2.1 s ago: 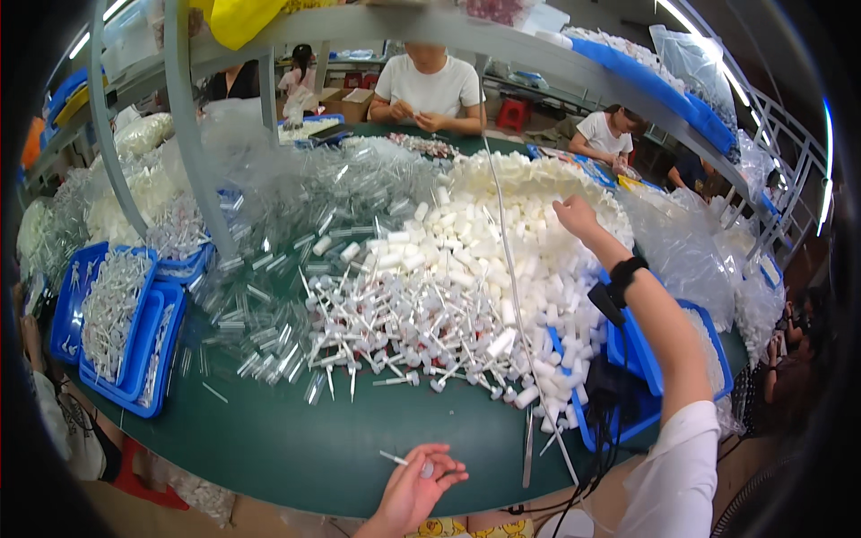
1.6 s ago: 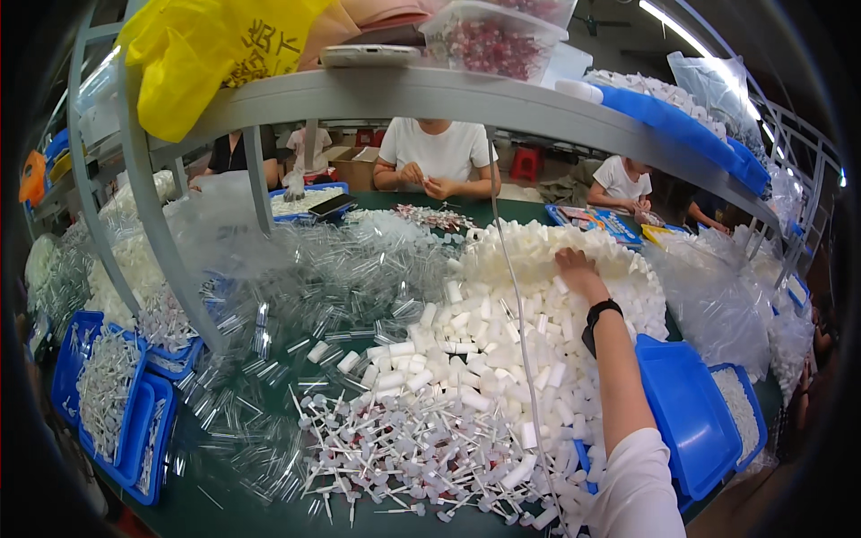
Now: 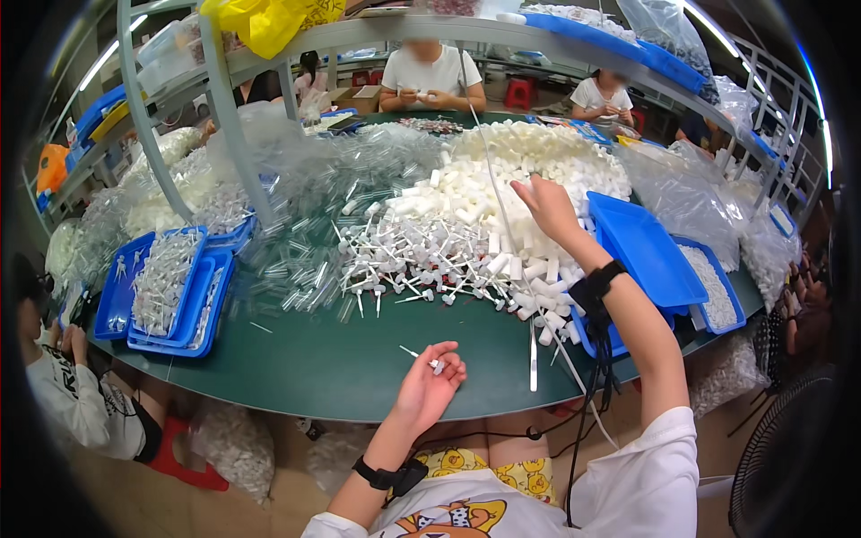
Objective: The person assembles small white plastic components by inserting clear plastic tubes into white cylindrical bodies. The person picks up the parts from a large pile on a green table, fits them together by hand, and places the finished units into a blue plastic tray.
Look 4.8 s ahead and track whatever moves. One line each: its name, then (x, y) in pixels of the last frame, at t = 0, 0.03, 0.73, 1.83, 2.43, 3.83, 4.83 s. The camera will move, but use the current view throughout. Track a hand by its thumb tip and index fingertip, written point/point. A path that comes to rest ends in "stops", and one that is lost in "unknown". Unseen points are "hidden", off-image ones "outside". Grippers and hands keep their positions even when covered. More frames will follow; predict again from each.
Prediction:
white stem with gray cap and red wires: (426, 360) (422, 361) (437, 413) (496, 422) (530, 428) (484, 437) (499, 431)
white cylindrical body: hidden hidden (465, 425) (443, 418) (456, 429) (472, 429) (494, 439)
left hand: (431, 349)/(449, 349) (430, 349)/(448, 350) (477, 429)/(463, 419) (420, 411)/(449, 404) (458, 435)/(452, 414) (466, 429)/(473, 425) (492, 451)/(495, 437)
right hand: (507, 193)/(526, 198) (506, 191)/(525, 200) (470, 447)/(482, 425) (515, 432)/(509, 411) (553, 429)/(531, 405) (485, 449)/(481, 429) (505, 434)/(493, 409)

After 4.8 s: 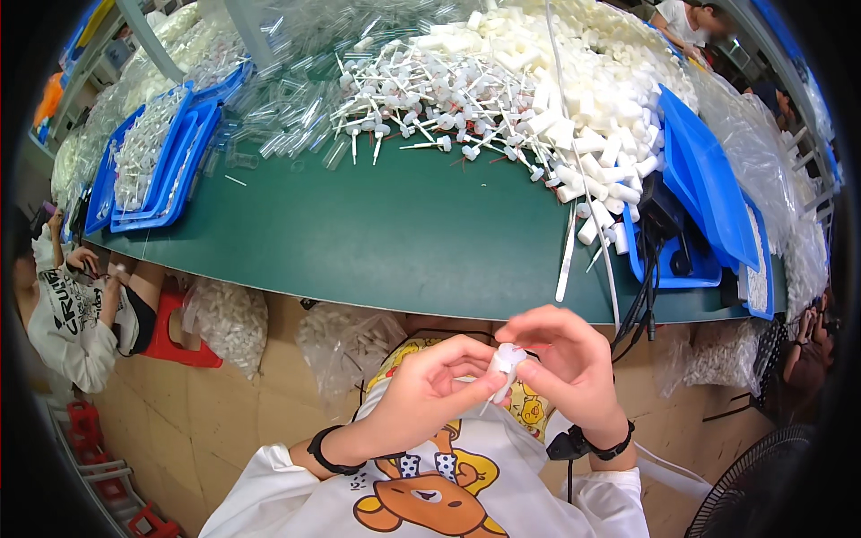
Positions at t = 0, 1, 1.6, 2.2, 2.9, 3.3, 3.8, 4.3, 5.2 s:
white stem with gray cap and red wires: (513, 356) (537, 331) (527, 347) (573, 335) (532, 348) (537, 361) (529, 364) (498, 355) (464, 343)
white cylindrical body: (503, 367) (523, 344) (506, 350) (542, 333) (503, 351) (505, 367) (497, 370) (477, 370) (460, 352)
clear plastic tube: (335, 153) (335, 153) (333, 171) (423, 315) (456, 355) (461, 377) hidden hidden hidden
left hand: (496, 383)/(505, 362) (426, 308)/(441, 279) (347, 202)/(332, 164) (428, 331)/(423, 311) (475, 375)/(466, 348) (481, 394)/(471, 371) (492, 393)/(478, 370) (466, 391)/(468, 385) (467, 357)/(470, 364)
right hand: (519, 364)/(513, 324) (507, 371)/(507, 330) (496, 371)/(493, 337) (511, 352)/(530, 320) (478, 370)/(489, 334) (502, 384)/(511, 362) (497, 388)/(499, 356) (463, 386)/(452, 373) (440, 353)/(438, 342)

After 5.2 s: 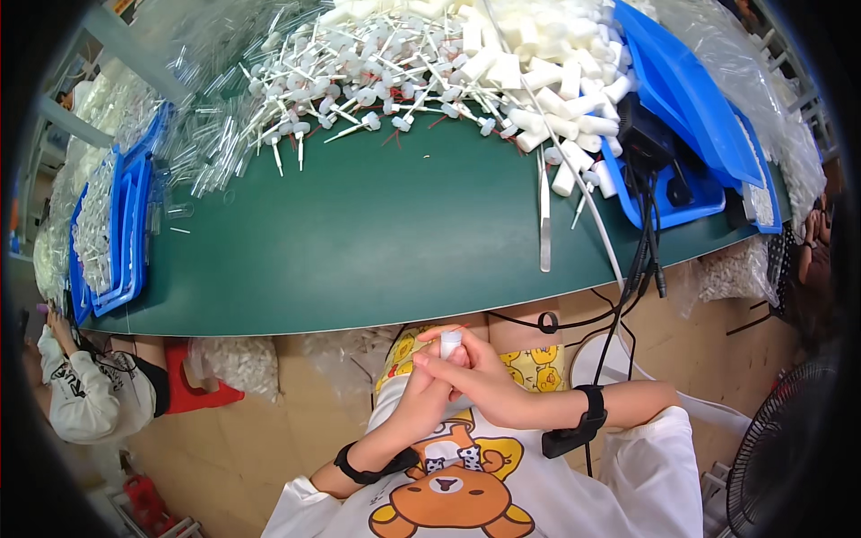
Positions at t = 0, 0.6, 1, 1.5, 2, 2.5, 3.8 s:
white stem with gray cap and red wires: (451, 338) (449, 331) (454, 319) (438, 346) (441, 329) (436, 328) hidden
white cylindrical body: (449, 348) (445, 353) (443, 356) (440, 360) (442, 340) (436, 339) (433, 340)
left hand: (458, 351)/(465, 356) (453, 345)/(465, 334) (462, 329)/(474, 322) (448, 361)/(458, 348) (451, 343)/(466, 348) (443, 339)/(455, 357) (442, 338)/(462, 348)
right hand: (424, 358)/(423, 342) (424, 329)/(423, 334) (422, 325)/(425, 326) (435, 379)/(434, 348) (421, 364)/(417, 345) (406, 351)/(412, 347) (420, 364)/(418, 345)

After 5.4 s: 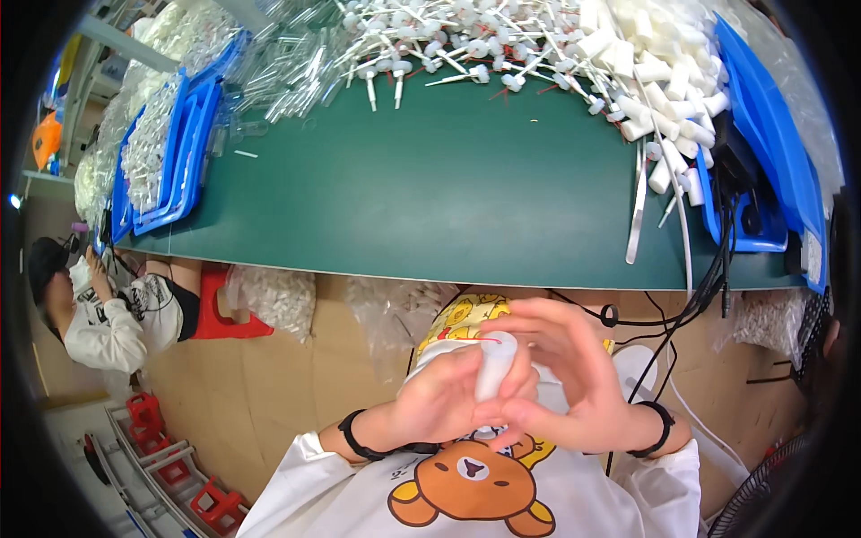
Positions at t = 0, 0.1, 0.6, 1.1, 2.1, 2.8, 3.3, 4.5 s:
white stem with gray cap and red wires: (499, 344) (500, 358) (479, 367) (385, 349) hidden hidden hidden hidden
white cylindrical body: (491, 373) (489, 384) (466, 387) (385, 369) hidden hidden hidden hidden
left hand: (475, 347)/(501, 392) (475, 347)/(491, 407) (457, 355)/(449, 410) (343, 338)/(386, 388) (346, 296)/(355, 307) (447, 319)/(450, 306) (512, 201)/(516, 198) (510, 196)/(513, 192)
right hand: (502, 414)/(515, 310) (495, 421)/(514, 337) (454, 429)/(483, 367) (507, 372)/(514, 317) (516, 366)/(514, 335) (627, 200)/(636, 188) (571, 139)/(568, 115) (601, 16)/(611, 22)

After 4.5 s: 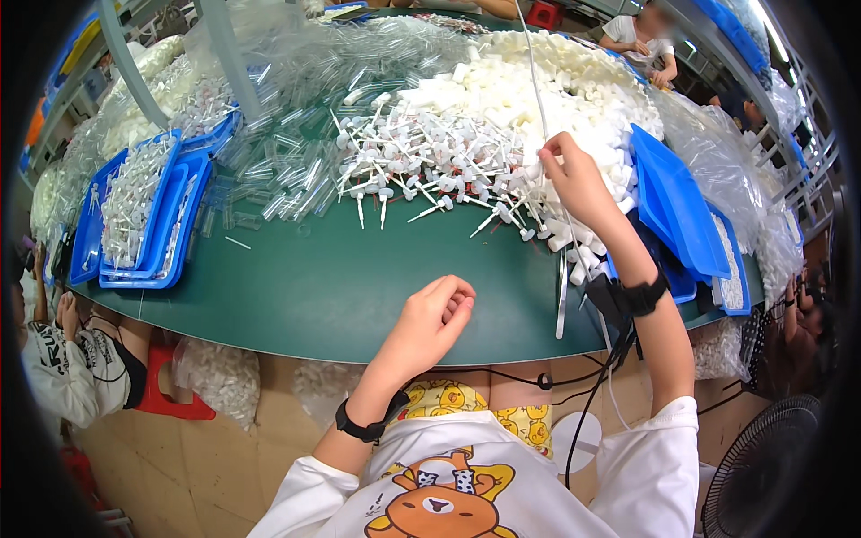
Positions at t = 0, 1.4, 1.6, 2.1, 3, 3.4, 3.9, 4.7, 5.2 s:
white stem with gray cap and red wires: hidden (554, 383) (554, 385) (533, 380) (523, 361) (522, 363) (446, 315) (418, 316) hidden
white cylindrical body: hidden (474, 391) (481, 377) (504, 383) (514, 373) (517, 378) (450, 329) (423, 332) (340, 357)
empty blue plastic tray: (681, 199) (681, 199) (681, 199) (681, 199) (681, 199) (681, 199) (681, 199) (707, 193) (398, 343)
left hand: (468, 300)/(469, 297) (487, 403)/(477, 383) (493, 382)/(484, 360) (500, 381)/(506, 353) (510, 382)/(515, 346) (518, 381)/(509, 349) (451, 330)/(451, 305) (420, 329)/(430, 303) (201, 396)/(224, 365)
right hand: (540, 157)/(547, 159) (561, 393)/(534, 368) (563, 390)/(536, 363) (533, 386)/(523, 359) (520, 372)/(520, 348) (529, 373)/(521, 353) (711, 279)/(687, 275) (720, 304)/(706, 298) (594, 398)/(571, 403)

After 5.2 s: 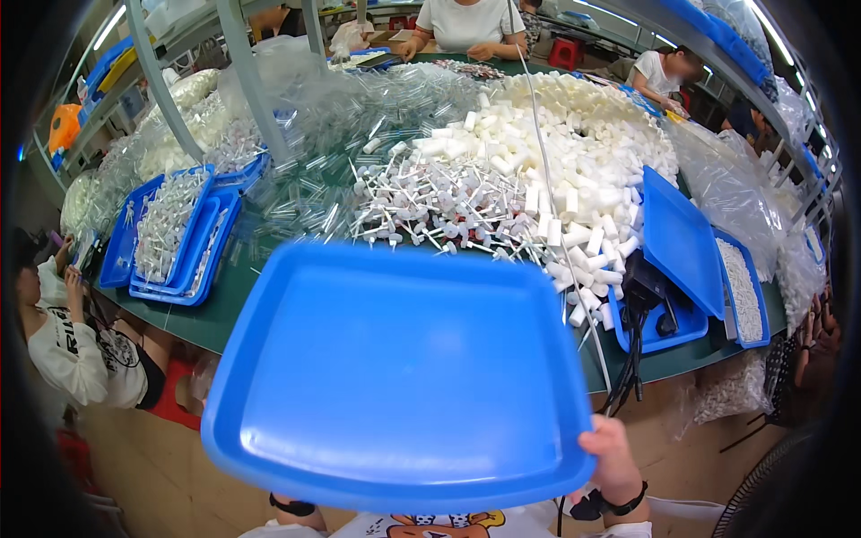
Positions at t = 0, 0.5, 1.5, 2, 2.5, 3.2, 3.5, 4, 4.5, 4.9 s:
white stem with gray cap and red wires: hidden hidden (251, 411) (270, 399) (315, 396) (389, 385) (422, 378) (423, 366) (457, 421) (547, 416)
white cylindrical body: (346, 380) (277, 388) (255, 418) (276, 406) (318, 402) (387, 391) (418, 385) (418, 372) (456, 433) (532, 431)
empty blue plastic tray: (401, 374) (423, 351) (408, 365) (441, 336) stops
left hand: (215, 396)/(240, 373) (297, 388)/(289, 380) (274, 405)/(264, 403) (288, 383)/(284, 391) unknown
right hand: (584, 438)/(561, 441) (546, 413)/(537, 421) (534, 426)/(521, 448) (587, 384)/(605, 395) unknown

